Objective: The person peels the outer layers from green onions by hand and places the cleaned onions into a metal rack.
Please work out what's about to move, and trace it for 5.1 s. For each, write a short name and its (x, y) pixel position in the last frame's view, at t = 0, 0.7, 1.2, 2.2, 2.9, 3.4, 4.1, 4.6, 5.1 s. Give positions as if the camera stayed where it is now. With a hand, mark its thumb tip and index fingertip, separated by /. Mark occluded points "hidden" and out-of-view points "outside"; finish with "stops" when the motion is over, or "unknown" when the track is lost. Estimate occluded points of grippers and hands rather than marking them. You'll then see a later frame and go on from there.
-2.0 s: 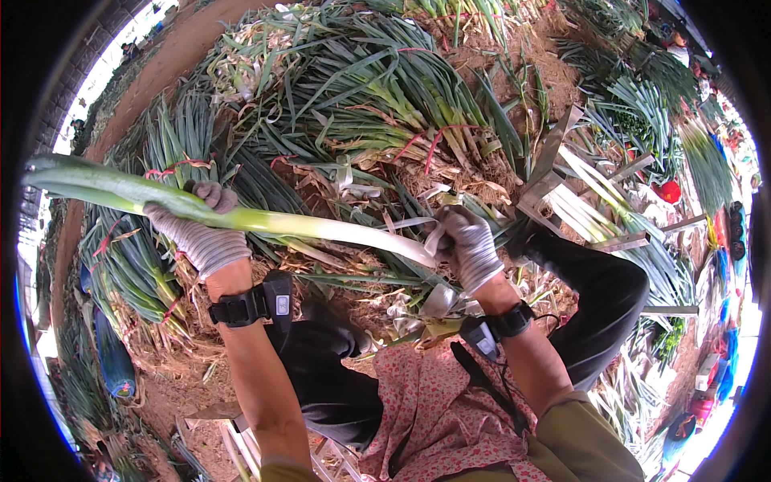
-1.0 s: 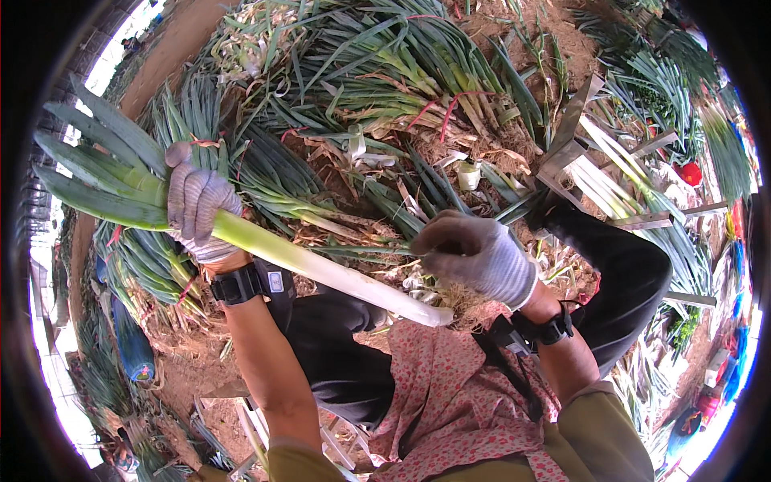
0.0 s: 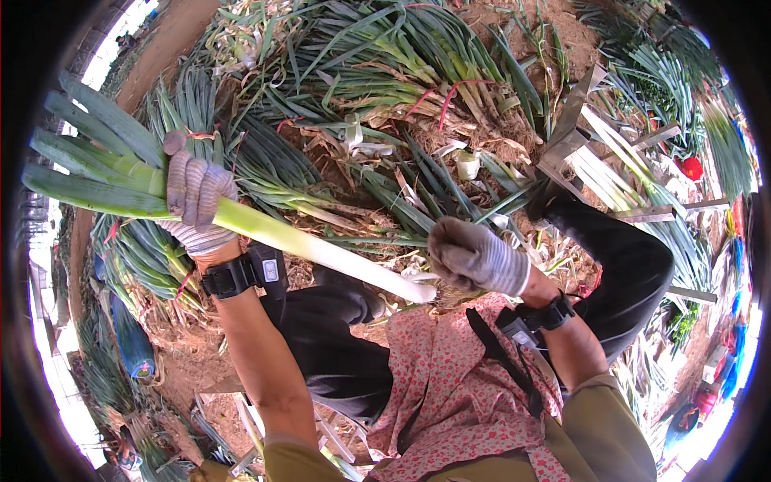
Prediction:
thick green onion with trimmed leaves: (235, 217) (239, 209) (251, 198) (258, 195) (244, 197) (247, 188) (225, 146) (637, 117) (725, 202)
left hand: (150, 168)/(170, 155) (131, 185)/(174, 146) (130, 189)/(192, 132) (133, 188)/(202, 127) (126, 194)/(184, 144) (122, 200)/(190, 144) (152, 129)/(209, 110) (596, 136)/(596, 89) (618, 182)/(598, 116)
right hand: (441, 253)/(437, 257) (425, 267)/(420, 243) (408, 250)/(415, 243) (413, 237)/(415, 229) (474, 284)/(478, 266) (433, 255)/(437, 215) (500, 195)/(494, 155) (637, 154)/(621, 100) (722, 206)/(725, 176)

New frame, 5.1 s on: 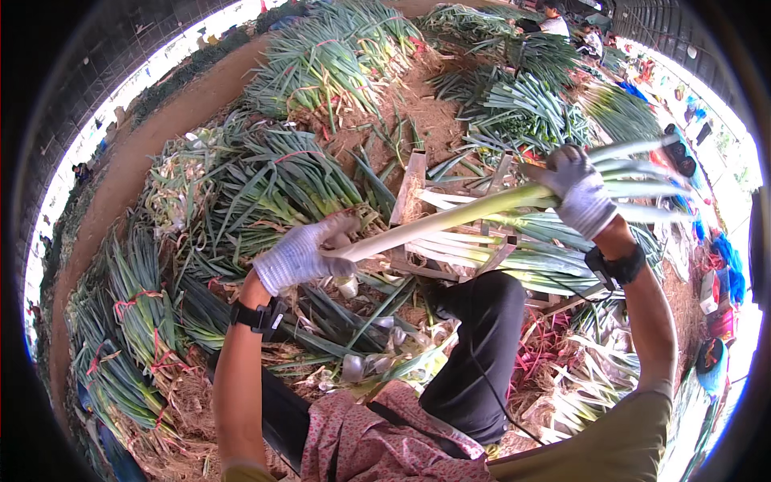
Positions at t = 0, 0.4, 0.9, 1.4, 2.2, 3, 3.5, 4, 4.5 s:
thick green onion with trimmed leaves: (524, 195) (596, 168) (548, 223) (505, 229) (491, 236) hidden hidden hidden hidden
left hand: (355, 273)/(351, 226) (443, 190)/(446, 168) (426, 184)/(426, 183) (412, 201)/(409, 203) (410, 216)/(405, 220) (289, 338)/(284, 322) (269, 274)/(279, 266) (308, 329)/(315, 326) (296, 334)/(302, 332)
right hand: (543, 195)/(527, 168) (627, 176)/(614, 152) (574, 227)/(568, 212) (516, 245)/(516, 229) (507, 247)/(505, 239) (342, 342)/(336, 316) (358, 387)/(358, 379) (368, 372)/(374, 366) (381, 189)/(392, 158)

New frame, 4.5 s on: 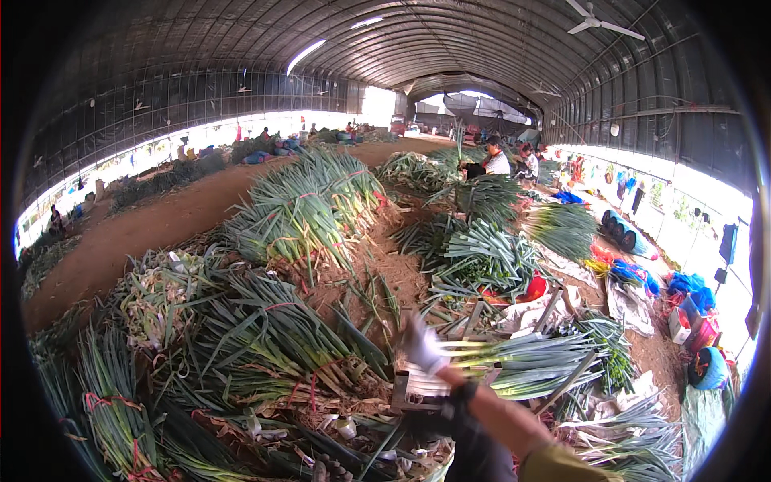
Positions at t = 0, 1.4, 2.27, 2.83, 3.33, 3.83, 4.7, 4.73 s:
left hand: (321, 465)/(326, 463) (328, 464)/(334, 462) (340, 457)/(348, 456) unknown
right hand: (398, 340)/(404, 315) (419, 382)/(415, 371) (397, 391)/(397, 392) (389, 397)/(388, 398) (389, 397)/(387, 397) (388, 402)/(385, 399) (287, 477)/(288, 472) (282, 481)/(282, 474)

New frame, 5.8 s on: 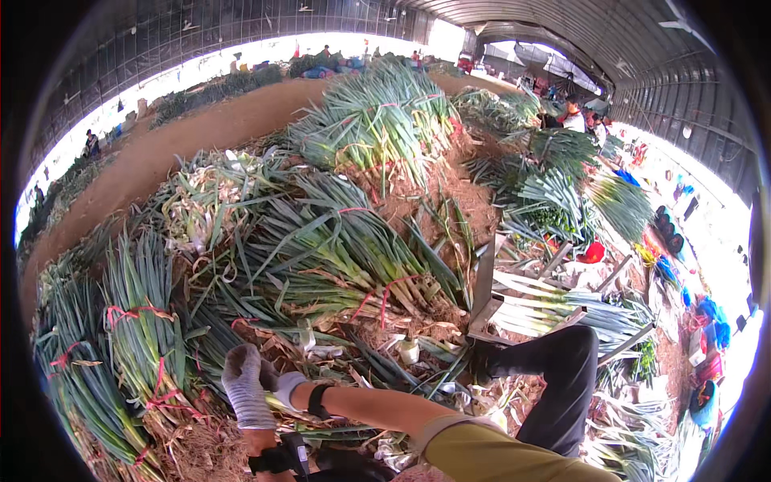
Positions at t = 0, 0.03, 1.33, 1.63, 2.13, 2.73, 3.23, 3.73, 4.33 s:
green onion with long pointed leaves: (272, 401) (268, 402) (363, 288) (360, 268) (333, 333) (420, 295) (430, 301) (425, 306) (362, 316)
left hand: (254, 342)/(254, 343) (243, 347)/(243, 348) (364, 323)/(362, 327) (374, 347)/(354, 344) (326, 305)/(328, 303) (325, 309)/(323, 311) (323, 313)/(329, 303) (355, 309)/(351, 306) (321, 304)/(324, 305)
right hand: (284, 390)/(285, 387) (283, 396)/(285, 394) (411, 358)/(409, 351) (413, 349)/(412, 348) (405, 368)/(398, 366) (357, 352)/(362, 326) (376, 333)/(365, 341) (380, 353)/(374, 328) (589, 95)/(591, 82)

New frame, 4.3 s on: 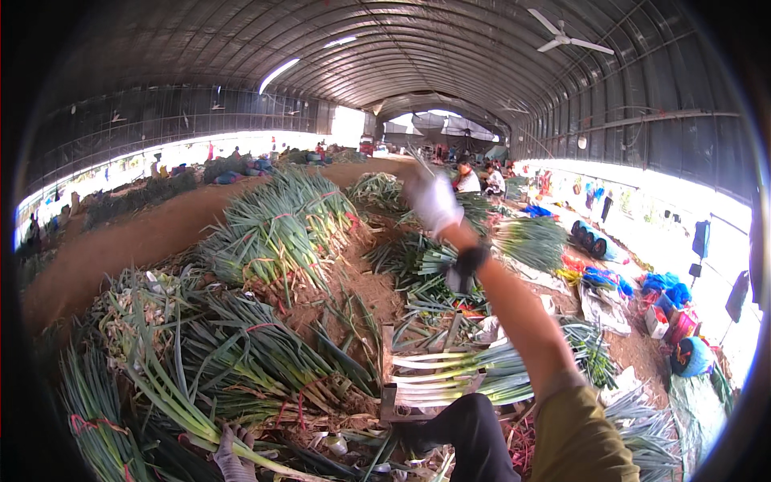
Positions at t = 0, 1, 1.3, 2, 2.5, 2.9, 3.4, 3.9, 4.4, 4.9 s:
green onion with long pointed leaves: (211, 434) (212, 434) (212, 436) (218, 432) (223, 434) (205, 433) (180, 429) (219, 426) (219, 429) (222, 431)
left hand: (224, 427)/(229, 427) (214, 426)/(223, 421) (214, 428)/(224, 422) (220, 431)/(231, 425) (223, 431)/(236, 424) (207, 427)/(216, 421) (181, 418)/(191, 414) (215, 419)/(229, 409) (223, 422)/(235, 423) (220, 418)/(226, 417)
right hand: (406, 191)/(406, 177) (300, 470)/(293, 472) (301, 473)/(296, 478) outside outside outside (336, 420)/(340, 415) (242, 431)/(245, 432) (259, 454)/(254, 435) outside

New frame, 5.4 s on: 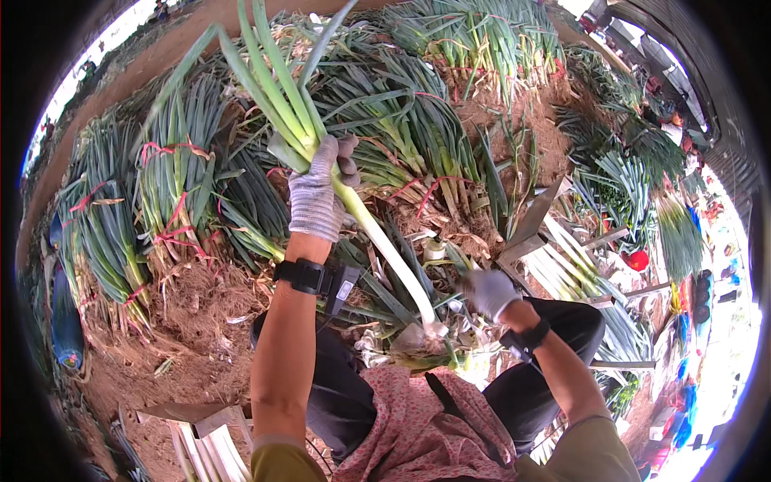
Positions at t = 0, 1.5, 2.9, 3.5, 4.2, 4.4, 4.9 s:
green onion with long pointed leaves: (323, 163) (325, 164) (318, 166) (315, 159) (296, 163) (287, 155) (283, 167)
left hand: (333, 138)/(336, 140) (323, 150)/(340, 162) (320, 140)/(326, 154) (316, 132)/(324, 148) (303, 139)/(302, 145) (291, 132)/(293, 137) (291, 152)/(294, 158)
right hand: (459, 290)/(465, 289) (398, 235)/(382, 230) (427, 239)/(405, 233) (432, 314)/(422, 309) (444, 326)/(444, 315) (467, 320)/(467, 305) (440, 301)/(408, 296)

